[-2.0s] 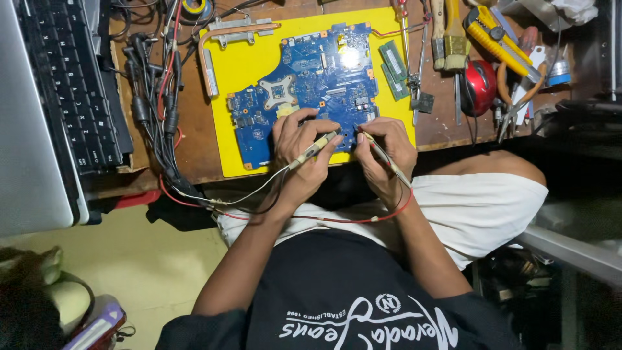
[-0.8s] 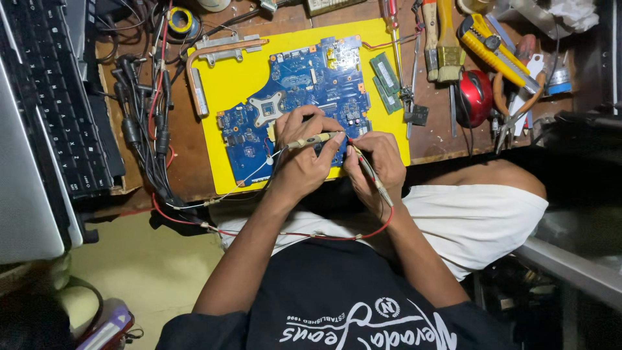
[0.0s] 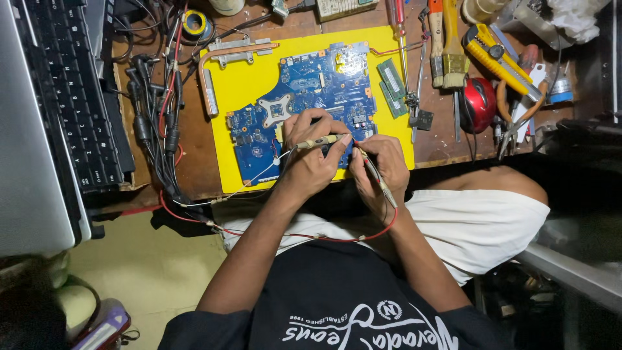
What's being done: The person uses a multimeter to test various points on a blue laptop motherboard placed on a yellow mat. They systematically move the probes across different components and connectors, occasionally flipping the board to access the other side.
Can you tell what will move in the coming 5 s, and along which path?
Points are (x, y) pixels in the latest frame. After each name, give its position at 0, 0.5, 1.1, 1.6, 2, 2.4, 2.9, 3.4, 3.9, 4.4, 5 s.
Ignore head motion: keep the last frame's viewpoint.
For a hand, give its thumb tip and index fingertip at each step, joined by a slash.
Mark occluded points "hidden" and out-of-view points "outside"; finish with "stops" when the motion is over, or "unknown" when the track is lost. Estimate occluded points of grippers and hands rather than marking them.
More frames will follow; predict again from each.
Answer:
taped multimeter probe with black and white leads: (319, 142) (317, 142) (318, 142) (320, 143) (320, 143) (313, 140) (319, 140) (319, 140) (319, 140) (319, 140) (272, 157)
taped multimeter probe with red lead: (376, 175) (379, 177) (377, 175) (377, 175) (377, 176) (381, 174) (376, 172) (377, 172) (378, 172) (379, 172) (426, 153)
left hand: (352, 135)/(347, 136) (353, 135)/(347, 136) (353, 134)/(347, 137) (354, 134)/(348, 137) (353, 135)/(347, 137) (350, 136)/(346, 135) (353, 133)/(346, 133) (352, 133)/(345, 134) (352, 133)/(345, 134) (353, 134)/(346, 135) (305, 135)/(309, 130)
right hand: (350, 147)/(354, 150) (354, 149)/(359, 151) (353, 149)/(358, 152) (353, 149)/(358, 153) (353, 150)/(357, 154) (356, 147)/(360, 151) (352, 145)/(358, 148) (352, 144)/(357, 146) (352, 146)/(357, 149) (355, 147)/(360, 149) (399, 129)/(426, 120)

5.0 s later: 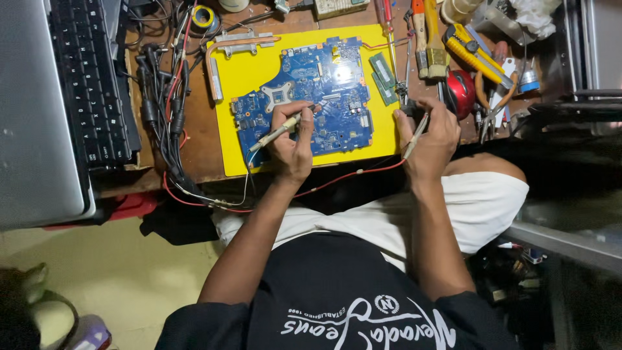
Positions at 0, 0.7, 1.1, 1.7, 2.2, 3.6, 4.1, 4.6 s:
taped multimeter probe with black and white leads: (278, 131) (270, 139) (275, 143) (278, 143) (288, 144) (297, 146) (304, 143) (308, 141)
taped multimeter probe with red lead: (417, 134) (390, 147) (382, 152) (366, 164) (370, 160) (354, 155) (353, 153) (368, 164)
small black square patch: (412, 109) (368, 122) (356, 126) (337, 136) (344, 130) hidden hidden (334, 140)
left hand: (309, 110)/(312, 107) (297, 117)/(297, 115) (298, 118)/(303, 107) (302, 118)/(303, 108) (313, 123)/(309, 110) (321, 130)/(317, 119) (324, 135)/(317, 109) (326, 140)/(321, 106)
right hand: (392, 113)/(416, 103) (362, 128)/(375, 105) (360, 127)/(358, 118) (338, 139)/(339, 133) (348, 135)/(349, 128) (332, 147)/(327, 135) (326, 138)/(326, 124) (341, 138)/(339, 125)

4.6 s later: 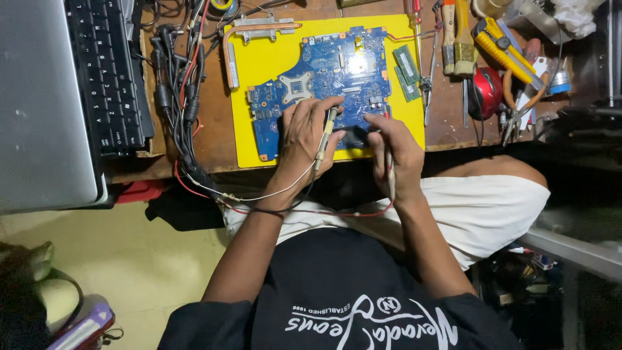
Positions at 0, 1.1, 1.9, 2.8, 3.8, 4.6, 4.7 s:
taped multimeter probe with black and white leads: (326, 136) (246, 128) (257, 131) (263, 106) (284, 90) (289, 89) (291, 90)
taped multimeter probe with red lead: (390, 163) (350, 184) (347, 181) (356, 131) stops
left hand: (344, 135)/(342, 100) (265, 101)/(261, 83) (277, 107)/(279, 95) (288, 106)/(296, 112) (311, 104)/(307, 108) (314, 105)/(312, 110) (315, 105)/(313, 110)
right hand: (363, 135)/(361, 121) (326, 169)/(339, 146) (322, 165)/(331, 139) (326, 114)/(328, 105) (327, 119)/(324, 121) stops

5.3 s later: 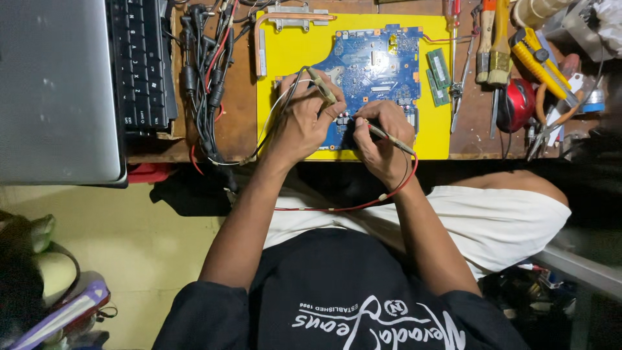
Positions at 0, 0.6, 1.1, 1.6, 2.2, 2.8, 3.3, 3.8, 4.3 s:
taped multimeter probe with red lead: (387, 137) (383, 138) (381, 140) (382, 138) (382, 139) (381, 140) (379, 139) (423, 147) (432, 156)
right hand: (358, 118)/(353, 121) (352, 120)/(350, 120) (349, 120)/(346, 119) (348, 120)/(347, 119) (348, 119)/(346, 116) (346, 124)/(346, 121) (345, 122)/(344, 120) (402, 117)/(399, 115) (416, 126)/(414, 127)

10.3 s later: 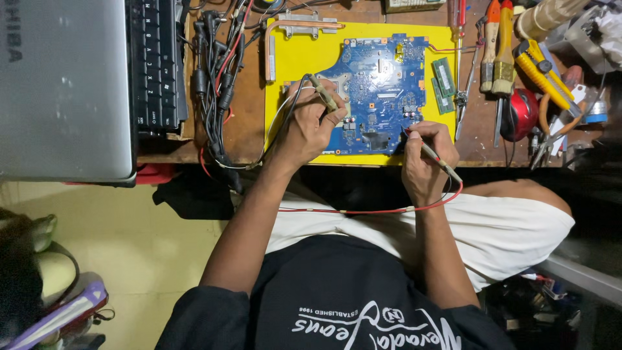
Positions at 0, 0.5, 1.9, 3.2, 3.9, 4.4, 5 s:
blue laptop motherboard: (363, 96) (363, 96) (363, 96) (381, 89) stops
taped multimeter probe with black and white leads: (325, 95) (325, 95) (304, 93) (289, 146) (296, 147) (304, 144) (308, 149)
taped multimeter probe with red lead: (436, 157) (436, 157) (454, 155) (465, 144) stops
left hand: (348, 108)/(342, 114) (347, 108)/(342, 113) (339, 104)/(337, 110) (318, 121)/(321, 120) (330, 120)/(330, 122) (340, 122)/(340, 123) (343, 127)/(344, 128)
right hand: (414, 132)/(411, 135) (414, 132)/(411, 136) (443, 128)/(439, 123) (458, 114)/(464, 100) stops

